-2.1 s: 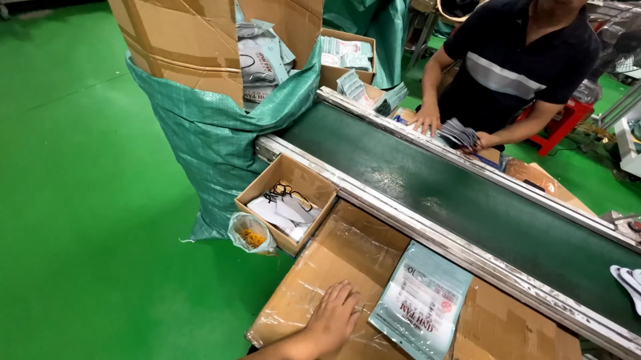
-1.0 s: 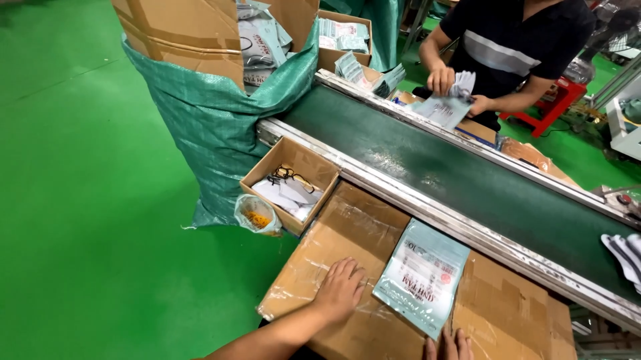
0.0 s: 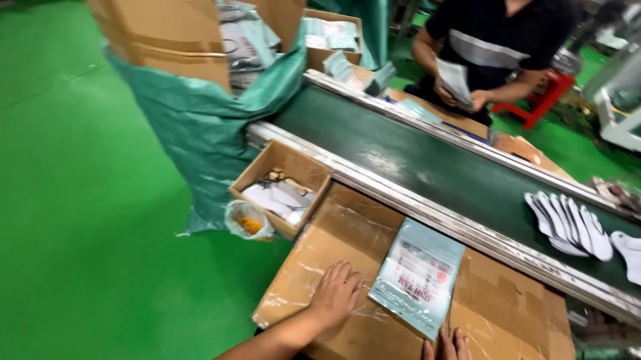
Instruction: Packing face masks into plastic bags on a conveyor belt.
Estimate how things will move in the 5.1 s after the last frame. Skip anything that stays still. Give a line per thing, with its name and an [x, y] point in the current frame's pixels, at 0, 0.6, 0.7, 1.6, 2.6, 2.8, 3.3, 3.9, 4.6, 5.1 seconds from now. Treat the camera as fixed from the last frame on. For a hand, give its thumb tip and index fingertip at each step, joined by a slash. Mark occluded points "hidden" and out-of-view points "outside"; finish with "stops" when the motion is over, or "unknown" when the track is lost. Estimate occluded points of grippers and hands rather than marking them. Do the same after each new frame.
stack of white face masks: [568, 225] [568, 225] [600, 213] [519, 188] [388, 340] [390, 344] [402, 346] [361, 337] outside [378, 350]
light blue printed plastic bag: [418, 277] [418, 277] [418, 277] [418, 277] [418, 277] [418, 277] [418, 277] [414, 302] [410, 297] [419, 321]
left hand: [356, 293]/[359, 276] [349, 301]/[354, 283] [348, 302]/[353, 285] [491, 205]/[464, 172] [368, 341]/[381, 301] [369, 348]/[385, 305] [379, 354]/[393, 304] [346, 329]/[365, 300] outside [358, 350]/[373, 345]
right hand: [430, 341]/[448, 330] [598, 255]/[640, 259] [588, 246]/[616, 252] [489, 213]/[492, 209] [386, 349]/[391, 313] outside/[394, 323] [387, 353]/[391, 333] [415, 347]/[414, 328] [400, 323]/[400, 304] [410, 327]/[402, 320]

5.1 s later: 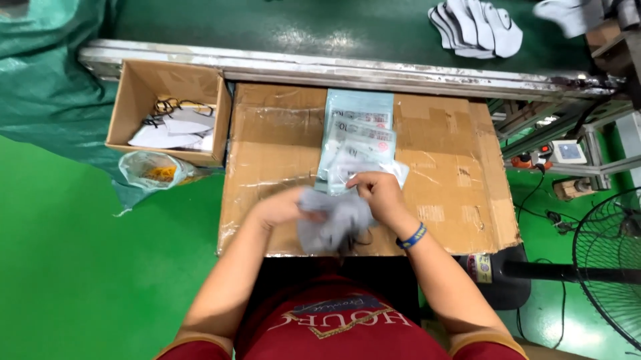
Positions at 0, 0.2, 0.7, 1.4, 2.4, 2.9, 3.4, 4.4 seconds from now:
stack of white face masks: [334, 220] [322, 208] [348, 185] [387, 265] [350, 163] hidden hidden hidden
light blue printed plastic bag: [367, 178] [378, 191] [365, 174] [387, 263] [353, 147] hidden hidden hidden
stack of light blue plastic bags: [358, 138] [358, 138] [358, 138] [358, 138] [358, 138] [358, 138] [355, 133] [353, 167]
light blue printed plastic bag: [359, 148] [359, 148] [359, 148] [359, 148] [359, 148] [359, 148] [363, 127] [357, 148]
left hand: [321, 227]/[334, 217] [317, 208]/[321, 201] [330, 210]/[337, 196] [362, 249]/[364, 231] [302, 140]/[310, 130] [256, 111]/[253, 101] [339, 150]/[319, 124] [317, 175]/[300, 149]
right hand: [361, 187]/[351, 184] [355, 191]/[350, 181] [344, 211]/[345, 179] [381, 248]/[375, 236] [482, 196]/[474, 195] [409, 197]/[414, 183] [367, 168]/[394, 145] [385, 173]/[400, 158]

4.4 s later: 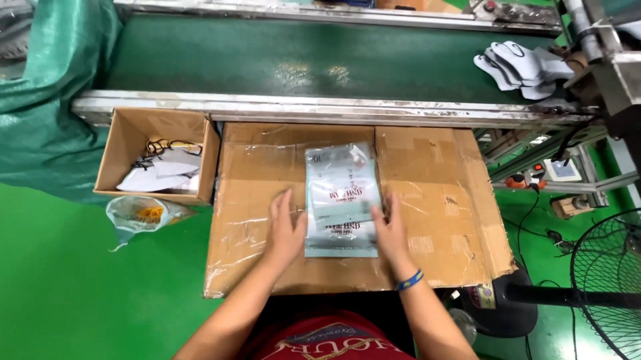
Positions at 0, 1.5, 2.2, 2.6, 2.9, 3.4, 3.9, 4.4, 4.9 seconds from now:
stack of white face masks: [515, 66] [419, 61] [348, 70] [372, 57] [340, 108] [259, 240] [264, 231] [270, 221] [241, 241]
single white face mask: hidden hidden hidden hidden hidden [127, 197] [127, 197] [131, 141] [253, 233]
light blue printed plastic bag: [342, 185] [336, 199] stops
left hand: [305, 212]/[287, 188] [304, 224]/[298, 205] [310, 59]/[285, 81] [363, 75]/[353, 52] [330, 146]/[328, 113] [259, 255]/[236, 202] [192, 199]/[176, 176] [131, 160]/[127, 144] [241, 262]/[202, 207]
right hand: [373, 205]/[389, 189] [430, 78]/[434, 84] [362, 89]/[376, 84] [377, 81]/[389, 73] [354, 152]/[358, 136] [294, 247]/[284, 224] [286, 242]/[279, 228] [295, 220]/[290, 208] [285, 244]/[279, 234]

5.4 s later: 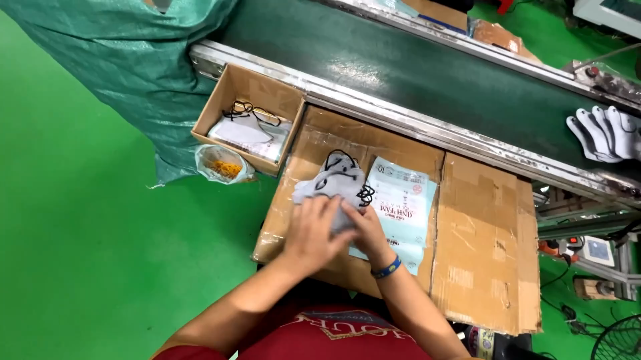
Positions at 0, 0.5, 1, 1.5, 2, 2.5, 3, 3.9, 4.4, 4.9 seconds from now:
stack of white face masks: [333, 190] [337, 195] [338, 199] [322, 204] [320, 212] [361, 199] [323, 208] [377, 291] [358, 240] [368, 218]
light blue printed plastic bag: [398, 200] [398, 200] [398, 200] [398, 200] [398, 200] [398, 200] [398, 200] [395, 198] [410, 227] [405, 224]
left hand: [352, 233]/[336, 196] [342, 214]/[338, 209] [305, 191]/[310, 194] [312, 231]/[308, 175] [313, 232]/[313, 189] [330, 238]/[334, 172] [311, 209]/[311, 198] [360, 287]/[364, 273] [352, 237]/[358, 226] [363, 222]/[361, 212]
right hand: [346, 205]/[337, 202] [361, 199]/[339, 199] [369, 202]/[344, 196] [328, 226]/[332, 198] [331, 226]/[324, 200] [337, 232]/[333, 222] [402, 259]/[393, 243] [391, 224]/[381, 210] [392, 226]/[387, 219] [365, 235]/[373, 210]

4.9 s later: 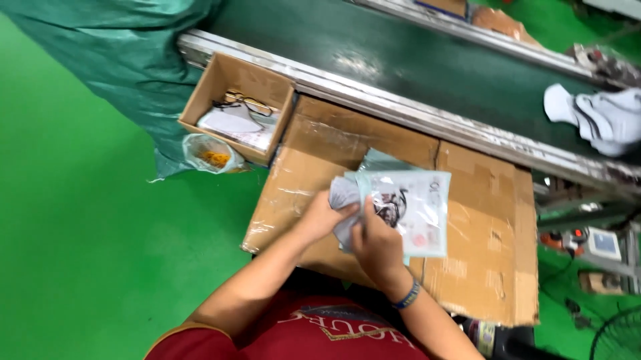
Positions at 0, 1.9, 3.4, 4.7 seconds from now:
stack of white face masks: [598, 115] [598, 115] [531, 97] [489, 80]
left hand: [358, 211]/[356, 201] [356, 260]/[355, 256] [328, 99]/[329, 98] [454, 65]/[427, 68]
right hand: [359, 223]/[367, 198] [382, 229]/[382, 219] [542, 122]/[561, 124] [495, 102]/[503, 97]

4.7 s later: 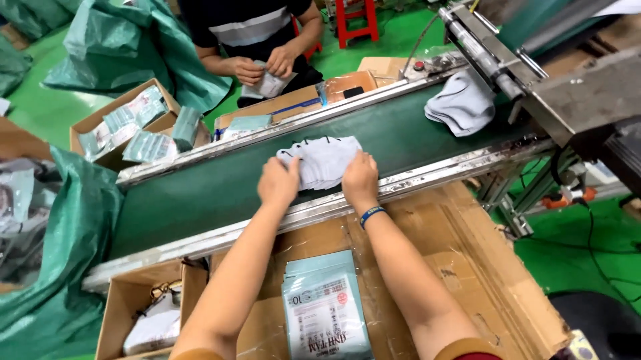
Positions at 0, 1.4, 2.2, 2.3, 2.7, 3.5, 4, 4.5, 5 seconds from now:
stack of white face masks: [320, 162] outside outside outside outside outside outside stops
light blue printed plastic bag: [327, 319] [327, 319] [327, 319] [327, 319] [327, 319] [327, 319] [326, 332] [327, 328] [333, 316]
left hand: [298, 160]/[285, 171] outside/[231, 342] outside/[238, 344] outside/[242, 346] outside outside outside outside outside
right hand: [351, 162]/[355, 153] outside/[261, 343] outside/[258, 324] outside/[260, 323] outside outside outside outside outside/[349, 358]

